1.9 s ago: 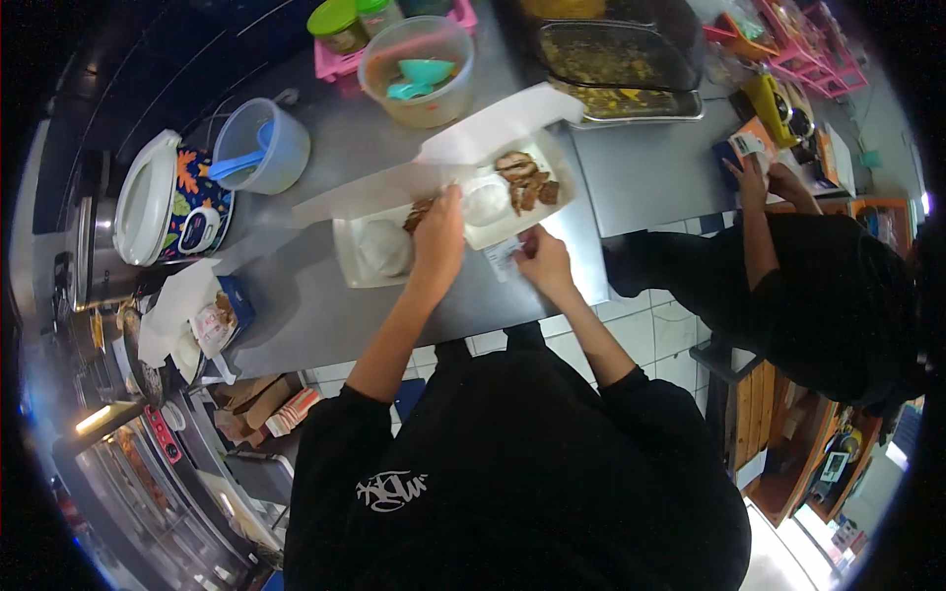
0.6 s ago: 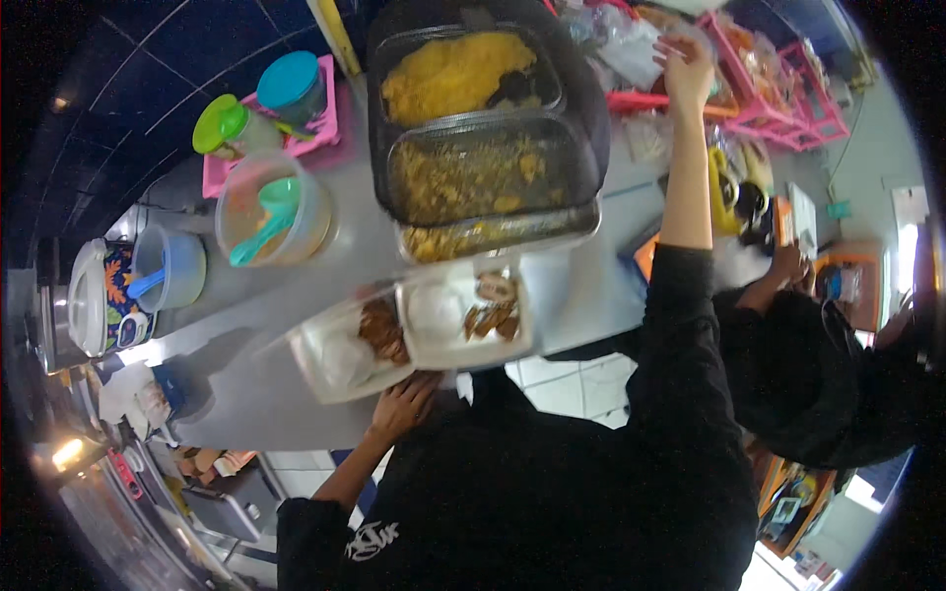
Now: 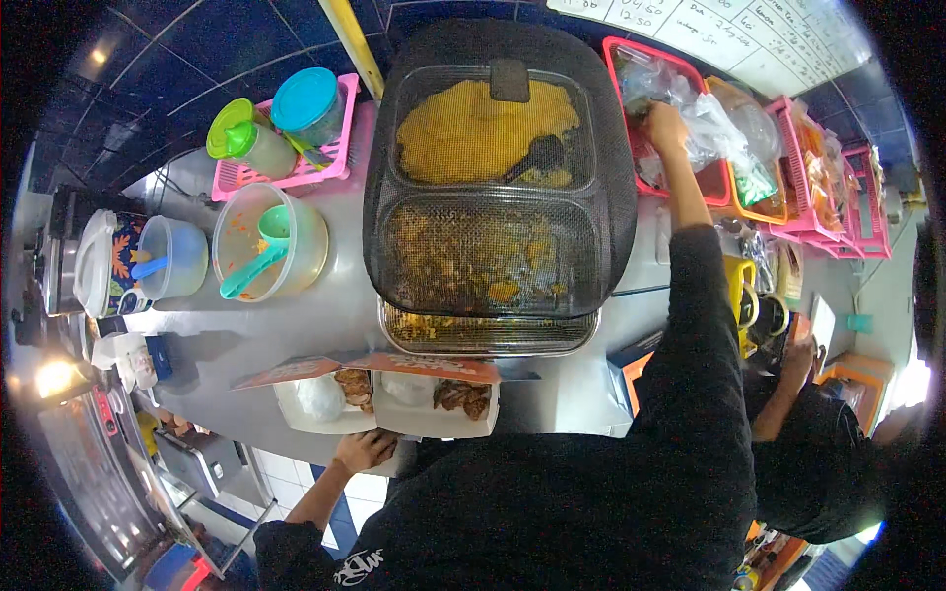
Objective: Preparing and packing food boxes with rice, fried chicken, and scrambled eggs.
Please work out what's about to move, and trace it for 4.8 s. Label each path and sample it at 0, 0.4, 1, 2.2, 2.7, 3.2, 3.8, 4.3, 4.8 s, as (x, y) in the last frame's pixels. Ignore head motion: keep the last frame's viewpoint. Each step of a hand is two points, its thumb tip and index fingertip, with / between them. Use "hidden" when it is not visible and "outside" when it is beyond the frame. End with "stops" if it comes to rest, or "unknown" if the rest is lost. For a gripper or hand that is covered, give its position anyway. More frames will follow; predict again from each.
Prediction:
green sauce packet: hidden (718, 97) (425, 351) (455, 397) stops
black mesh food cover: (498, 174) (498, 174) (498, 174) (502, 164) (503, 157) (487, 157) (515, 128) (485, 150) outside
metal tray with egg scraps: (491, 273) (491, 273) (491, 273) (495, 268) (672, 378) (636, 222) (184, 341) (188, 307) (188, 307)
left hand: (390, 445)/(395, 432) (392, 443)/(396, 427) (437, 410)/(424, 383) (372, 233)/(398, 236) (369, 230)/(410, 223) (443, 212)/(458, 206) (459, 241)/(459, 245) (402, 262)/(404, 253) outside
right hand: (647, 108)/(652, 106) (739, 104)/(727, 102) (437, 396)/(420, 373) (595, 314)/(594, 300) (721, 468)/(723, 452) (772, 500)/(800, 434) (192, 335)/(206, 327) (253, 498)/(247, 485) (504, 172)/(508, 165)

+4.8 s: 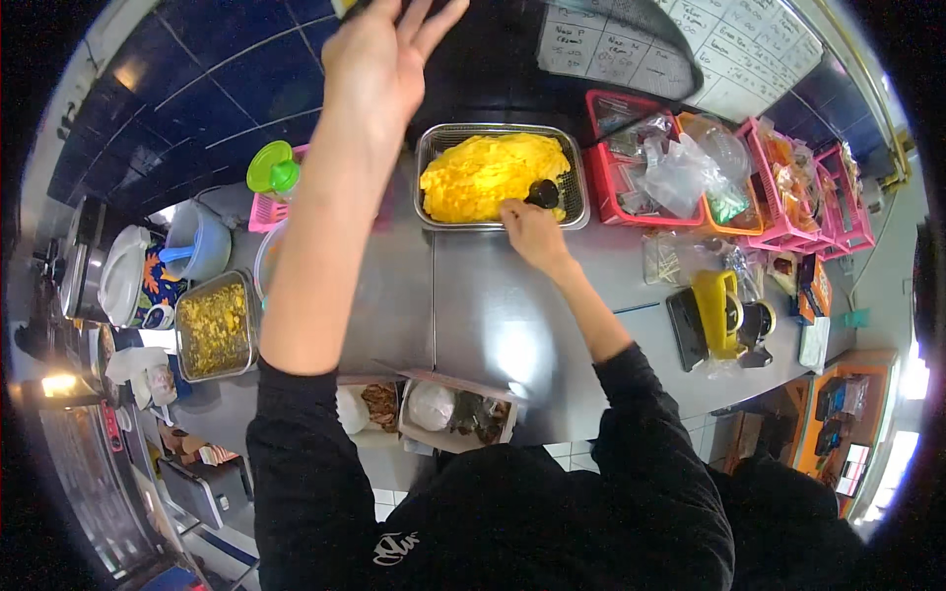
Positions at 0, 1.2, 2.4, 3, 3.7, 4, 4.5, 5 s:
black mesh food cover: (554, 44) (504, 134) stops
black serving scoop: (542, 194) (512, 229) (525, 416) (527, 402) (528, 205) (538, 223) (552, 209) (451, 324)
left hand: outside (473, 211)/(484, 233) (390, 431)/(402, 420) (413, 372)/(415, 342) (514, 221)/(513, 219) (517, 211)/(520, 212) (492, 214)/(497, 209) (337, 405)/(312, 395)
right hand: (502, 211)/(505, 206) (542, 238)/(531, 228) (552, 441)/(550, 429) (549, 427)/(549, 419) (547, 212)/(541, 208) (565, 227)/(564, 223) (576, 210)/(572, 209) (486, 367)/(479, 354)

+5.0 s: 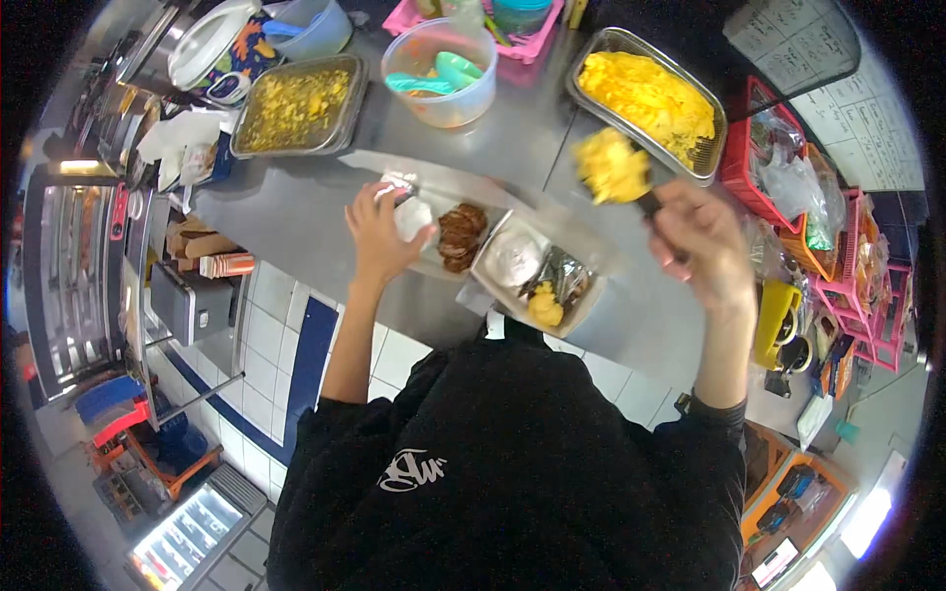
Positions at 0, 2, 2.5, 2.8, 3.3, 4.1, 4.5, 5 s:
orange takeaway box with rice and dark glazed chicken: (435, 232) (435, 232) (435, 232) (435, 232) (435, 232) (424, 224) (441, 231) (582, 225)
orange takeaway box with rice and sliced chicken: (538, 275) (538, 275) (538, 275) (538, 275) (538, 275) (538, 275) (553, 273) (696, 252)
black serving scoop: (616, 168) (685, 144) stops
dark sauce packet: hidden hidden hidden (894, 311) (682, 319) hidden hidden (565, 188)
thin blue pen: (715, 270) (715, 270) (715, 270) (715, 270) (715, 270) (715, 270) (715, 270) (710, 311)
left hand: (417, 213)/(398, 189) (452, 314)/(436, 307) (445, 300)/(429, 303) (402, 293)/(387, 299) (484, 243)/(482, 223) (387, 210)/(373, 191) (393, 197)/(394, 196) (533, 236)/(516, 206)
right hand: (660, 210)/(652, 198) (875, 291)/(882, 297) (875, 303)/(876, 305) (894, 322)/(893, 323) (734, 348)/(744, 341) (475, 214)/(481, 194) (593, 298)/(606, 288) (721, 271)/(723, 262)

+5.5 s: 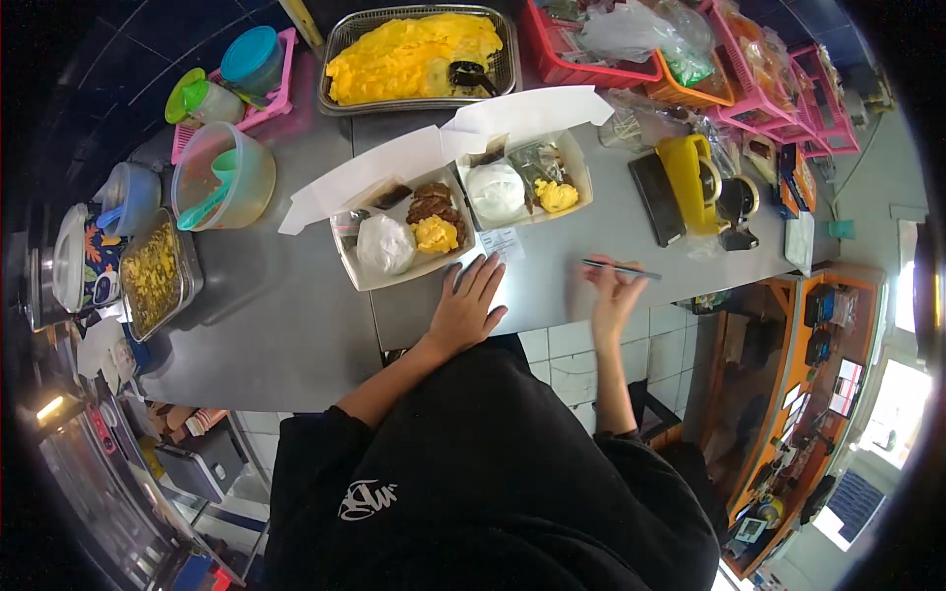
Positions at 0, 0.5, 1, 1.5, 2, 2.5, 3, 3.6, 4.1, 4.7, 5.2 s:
orange takeaway box with rice and dark glazed chicken: (402, 230) (402, 230) (402, 230) (402, 230) (402, 230) (400, 232) (349, 259) (370, 307) (365, 314) (368, 304) (474, 312)
thin blue pen: (621, 269) (524, 270) (529, 270) (547, 261) (565, 270) (580, 212) stops
right hand: (601, 260)/(605, 255) (503, 259)/(507, 256) (506, 255)/(511, 252) (519, 251)/(524, 250) (541, 251)/(546, 246) (447, 158)/(437, 128) (388, 205)/(377, 184) (414, 311)/(406, 269) (409, 332)/(365, 272) (446, 294)/(419, 265) (706, 202)/(697, 206)

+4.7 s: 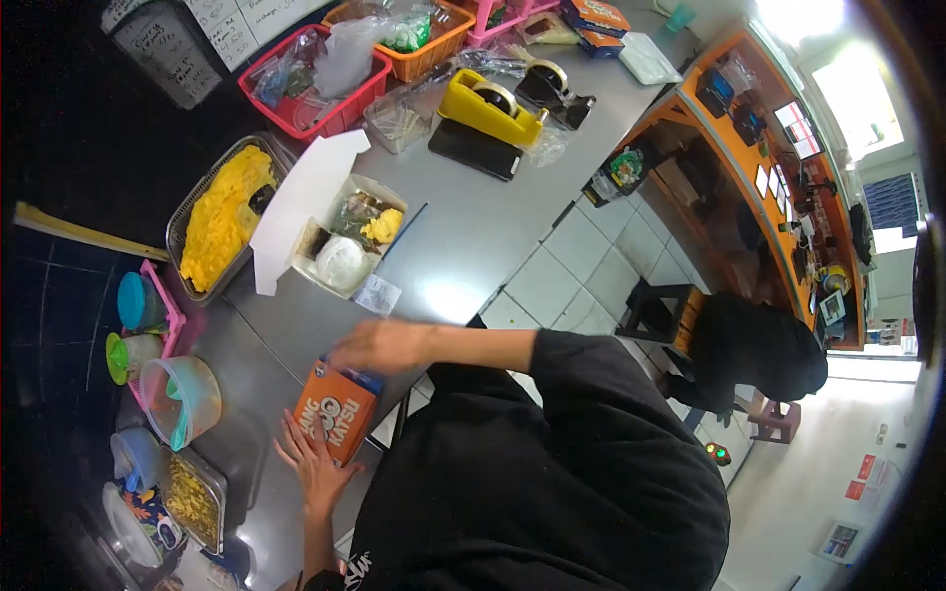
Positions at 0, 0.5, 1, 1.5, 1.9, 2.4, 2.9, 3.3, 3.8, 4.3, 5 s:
orange takeaway box with rice and dark glazed chicken: (334, 412) (392, 364) (483, 219) (484, 213) stops
strip of clear tape: hidden hidden (551, 136) (508, 219) hidden hidden hidden hidden hidden hidden hidden
left hand: (360, 461)/(314, 413) (408, 408)/(356, 358) (497, 255)/(479, 206) (502, 243)/(498, 205) (496, 248)/(484, 207) (276, 268)/(270, 267) (311, 288)/(300, 269) (304, 295)/(290, 274) (307, 262)/(283, 255) (343, 290)/(317, 236) (357, 294)/(334, 235)
right hand: (371, 364)/(333, 360) (520, 113)/(519, 123) (556, 131)/(560, 131) (514, 236)/(506, 212) (537, 202)/(515, 170) (337, 172)/(333, 163) (371, 182)/(355, 177) (362, 210)/(338, 199) (343, 243)/(320, 211) (388, 242)/(324, 220) (457, 151)/(446, 121)

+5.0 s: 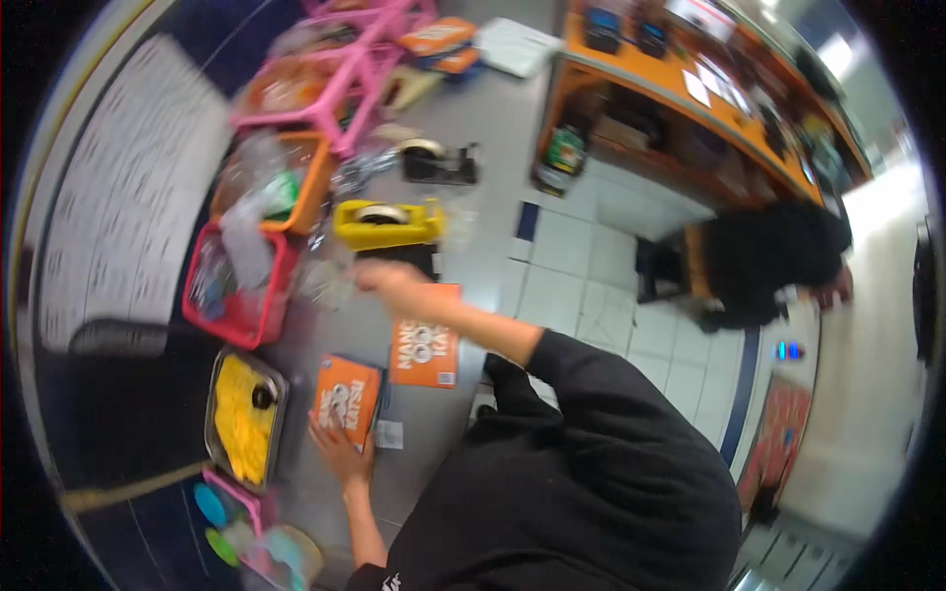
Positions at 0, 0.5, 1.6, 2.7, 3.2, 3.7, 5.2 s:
orange takeaway box with rice and sliced chicken: (347, 400) (353, 401) (358, 395) (429, 322) (433, 335) (426, 334) hidden
white paper order slip: (389, 434) (389, 434) (389, 434) (404, 334) (424, 328) (418, 330) hidden
strip of clear tape: hidden hidden hidden hidden (436, 214) (460, 198) hidden
left hand: (372, 433)/(326, 403) (380, 412)/(329, 406) (376, 423)/(355, 404) (455, 357)/(382, 335) (442, 336)/(414, 330) (435, 337)/(388, 335) (751, 351)/(747, 348)
right hand: (375, 289)/(349, 272) (418, 206)/(431, 217) (378, 398)/(354, 382) (430, 333)/(405, 323) (429, 202)/(430, 206) (451, 187)/(454, 189) (772, 352)/(770, 345)

